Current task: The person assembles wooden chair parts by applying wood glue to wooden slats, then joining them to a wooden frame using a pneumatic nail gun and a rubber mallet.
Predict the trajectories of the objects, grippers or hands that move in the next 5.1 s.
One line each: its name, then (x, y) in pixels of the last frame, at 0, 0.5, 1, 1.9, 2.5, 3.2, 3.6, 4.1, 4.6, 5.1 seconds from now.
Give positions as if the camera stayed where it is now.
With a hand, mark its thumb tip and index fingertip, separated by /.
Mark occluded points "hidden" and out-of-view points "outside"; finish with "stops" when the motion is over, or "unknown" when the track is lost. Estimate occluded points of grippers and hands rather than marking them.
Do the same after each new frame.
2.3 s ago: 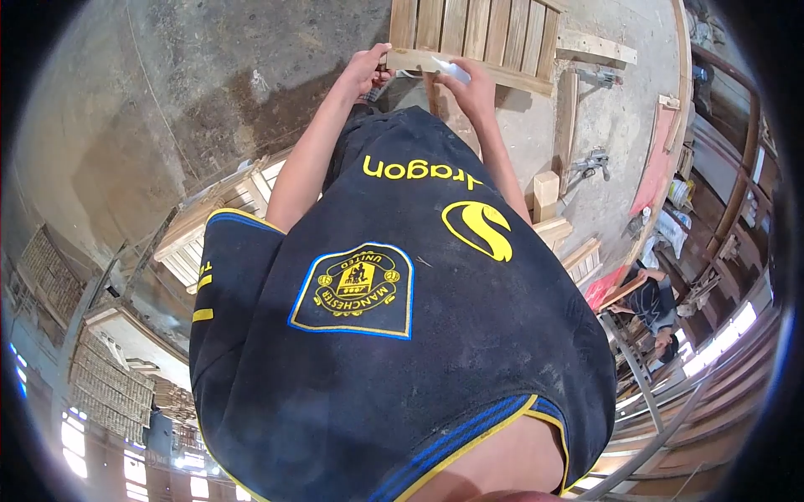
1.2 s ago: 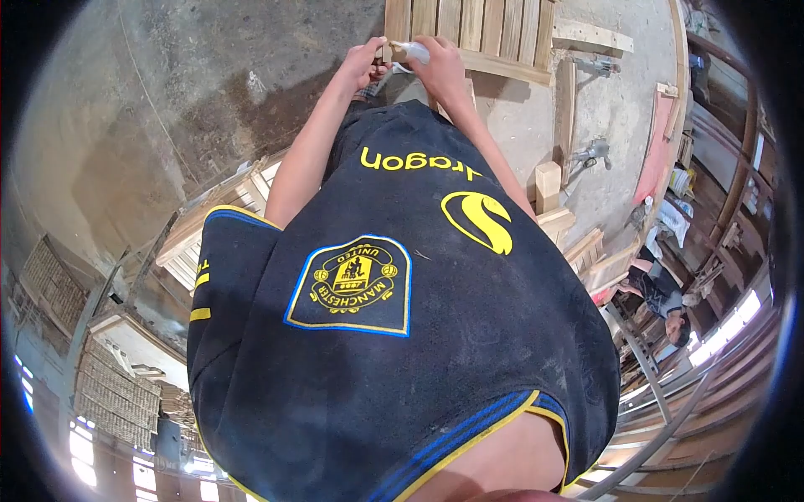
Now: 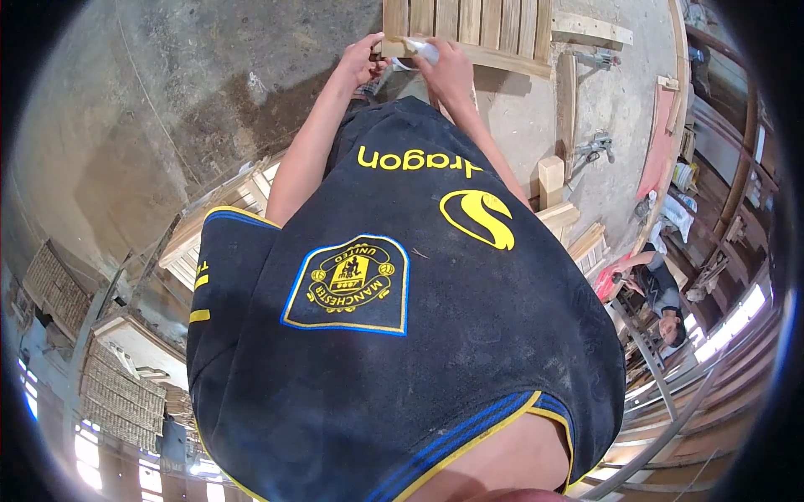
small white glue bottle: (425, 50) (515, 103) (518, 148) (515, 140) (527, 104) (539, 107) stops
slatted wooden chair back panel: (467, 20) (471, 18) (471, 21) (464, 3) (473, 16) (468, 11) (473, 20) (472, 19) (470, 21) (466, 14)
right hand: (416, 57)/(428, 43) (506, 100)/(512, 98) (517, 141)/(523, 142) (512, 133)/(519, 134) (517, 100)/(531, 106) (527, 103)/(541, 108) (498, 129)/(515, 134) (485, 137)/(492, 139) (485, 137)/(492, 138) (488, 142)/(495, 144)

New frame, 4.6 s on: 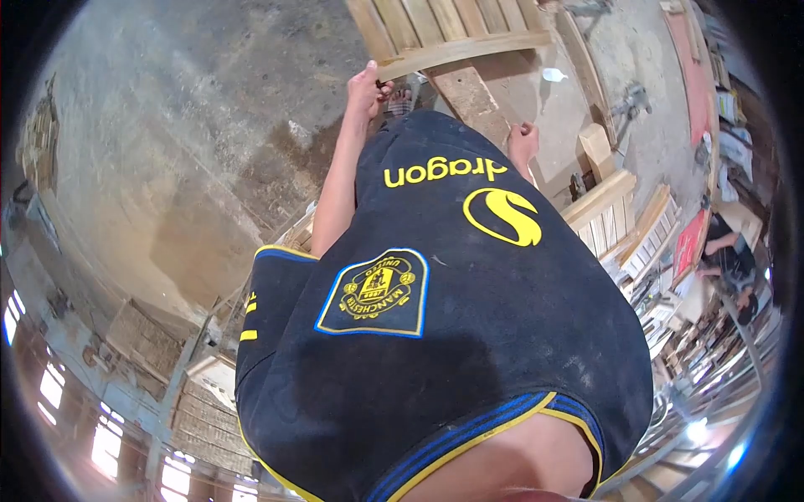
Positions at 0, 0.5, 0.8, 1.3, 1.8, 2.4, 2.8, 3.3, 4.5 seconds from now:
slatted wooden chair back panel: (447, 18) (442, 11) (417, 22) (426, 28) (428, 28) (431, 31) (442, 27) (452, 24) (451, 22)
right hand: (515, 125)/(523, 124) (519, 129)/(528, 129) (516, 127)/(525, 127) (515, 126)/(524, 126) (516, 127)/(524, 128) (512, 122)/(524, 119) (403, 83)/(392, 59) (400, 73)/(383, 56) (401, 76)/(385, 56)

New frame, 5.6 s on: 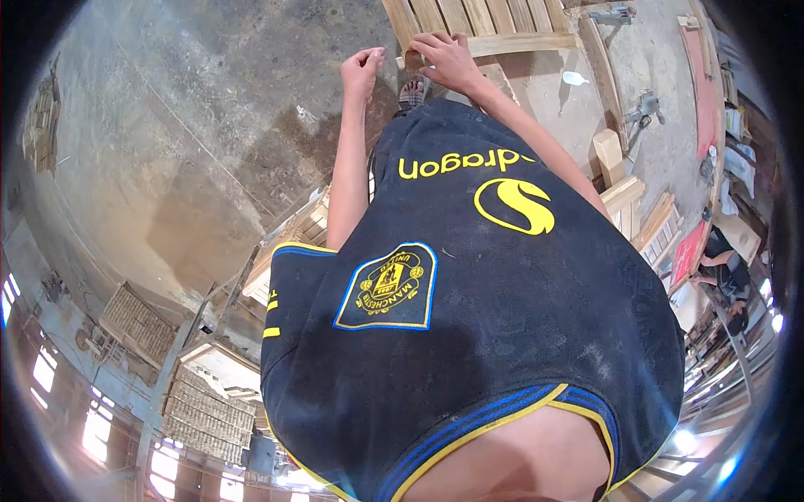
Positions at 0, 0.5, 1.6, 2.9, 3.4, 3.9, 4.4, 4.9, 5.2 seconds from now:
slatted wooden chair back panel: (480, 16) (482, 16) (480, 14) (465, 16) (480, 5) outside outside stops
slatted wooden chair back panel: (624, 207) (624, 207) (624, 207) (624, 207) (624, 207) (655, 255) (636, 239) (637, 236) (619, 227)
left hand: (379, 48)/(383, 48) (374, 53)/(360, 42) (407, 48)/(420, 49) (410, 54)/(415, 52) (402, 45)/(415, 55) (389, 47)/(402, 60) (380, 50)/(392, 62) stops
right hand: (426, 67)/(414, 44) (425, 67)/(413, 45) (432, 68)/(425, 43) (423, 69)/(424, 38) (557, 160)/(572, 156) (639, 198)/(641, 202) (628, 171)/(622, 176) (618, 161)/(614, 175) (600, 152)/(600, 164)

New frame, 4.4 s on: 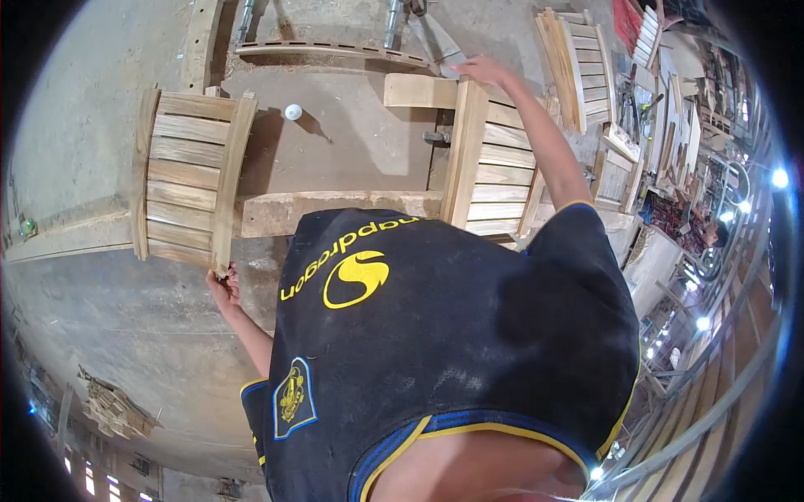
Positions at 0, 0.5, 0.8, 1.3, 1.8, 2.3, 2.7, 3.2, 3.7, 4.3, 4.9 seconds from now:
slatted wooden chair back panel: (188, 176) (186, 178) (187, 175) (189, 172) (188, 174) (189, 198) (186, 211) (178, 223) (173, 245) (175, 249) (167, 257)
slatted wooden chair back panel: (500, 163) (486, 175) (469, 172) (452, 152) (433, 151) (433, 151) (433, 151) (433, 151) hidden hidden hidden
loose wooden slat: hidden hidden hidden hidden hidden hidden (508, 109) (350, 87) (190, 246) (194, 246) (187, 252)
right hand: (451, 71)/(462, 73) (405, 110)/(427, 113) (377, 132)/(399, 128) (328, 120)/(350, 114) (511, 102)/(515, 83) (505, 122)/(507, 110) (517, 118)/(526, 103) (338, 102)/(350, 91) (182, 260)/(180, 234) (187, 263)/(189, 233) (188, 266)/(181, 236)

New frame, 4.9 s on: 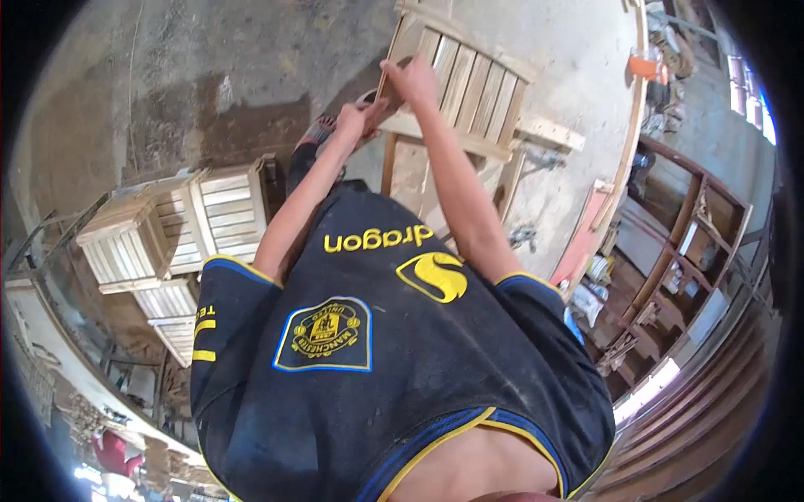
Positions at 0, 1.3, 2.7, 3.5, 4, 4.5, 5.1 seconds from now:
slatted wooden chair back panel: (462, 88) (450, 90) (462, 108) stops
loose wooden slat: (398, 69) (406, 72) (400, 86) (408, 90) (408, 94) (408, 98) (410, 101)
left hand: (383, 100)/(383, 112) (387, 112)/(377, 120) (420, 65)/(398, 52) (420, 78)/(398, 66) unknown
right hand: (383, 63)/(414, 67) (504, 52)/(506, 49) outside outside unknown

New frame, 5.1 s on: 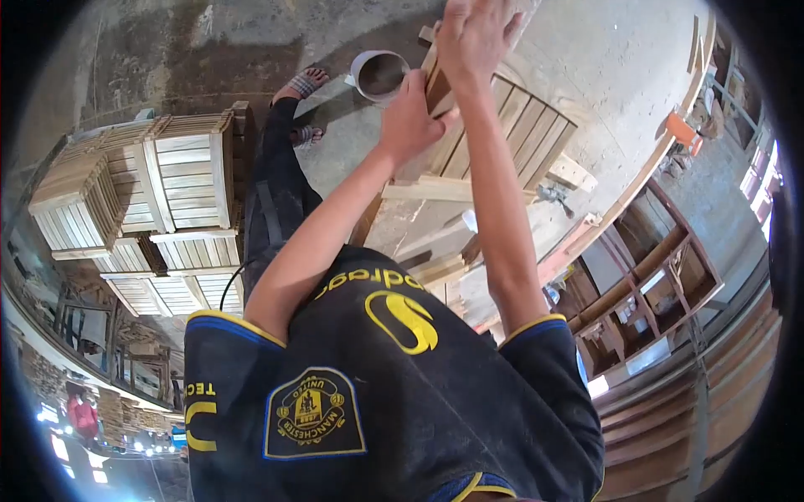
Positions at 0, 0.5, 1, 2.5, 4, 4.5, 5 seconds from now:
slatted wooden chair back panel: hidden hidden (406, 322) (397, 313) (389, 305) (388, 334) (399, 346)
loose wooden slat: (433, 113) (441, 109) (462, 128) (462, 128) (462, 128) hidden hidden
left hand: (458, 115)/(430, 80) (470, 89)/(434, 44) (487, 98)/(481, 53) (428, 301)/(436, 281) (419, 298)/(415, 279) (409, 354)/(407, 344) (396, 345)/(395, 336)
right hand: outside (558, 234)/(576, 226) (406, 370)/(408, 370) (399, 339)/(389, 322) (387, 334)/(380, 321) (327, 373)/(325, 366) (339, 377)/(339, 373)

